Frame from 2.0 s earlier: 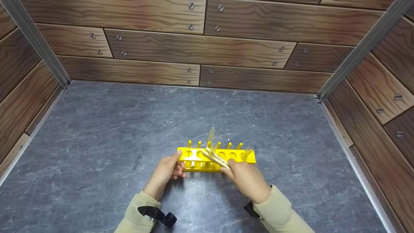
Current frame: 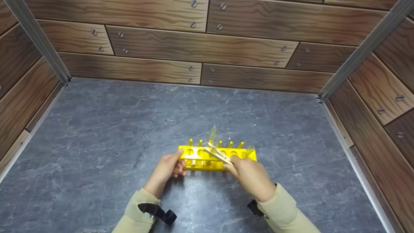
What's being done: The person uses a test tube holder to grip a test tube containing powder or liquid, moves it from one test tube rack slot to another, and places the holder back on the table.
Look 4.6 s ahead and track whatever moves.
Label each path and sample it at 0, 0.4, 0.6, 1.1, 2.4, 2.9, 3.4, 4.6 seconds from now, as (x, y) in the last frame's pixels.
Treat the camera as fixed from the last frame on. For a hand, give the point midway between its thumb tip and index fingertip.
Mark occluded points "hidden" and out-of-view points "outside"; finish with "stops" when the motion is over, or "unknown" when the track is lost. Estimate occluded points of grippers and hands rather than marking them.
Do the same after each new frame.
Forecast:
wooden test tube holder: (220, 156) (220, 155) (221, 154) (222, 153) hidden (225, 149) (225, 149) (232, 150)

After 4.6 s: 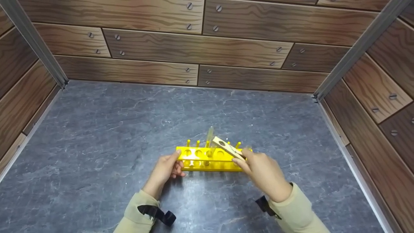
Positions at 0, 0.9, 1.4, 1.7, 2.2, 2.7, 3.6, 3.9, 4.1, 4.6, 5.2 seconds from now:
wooden test tube holder: (230, 150) (239, 150) (245, 150) (248, 150) (252, 150) (255, 150) (261, 150) (263, 150) (264, 150) (266, 150) (268, 152)
right hand: (244, 164) (251, 166) (257, 166) unknown

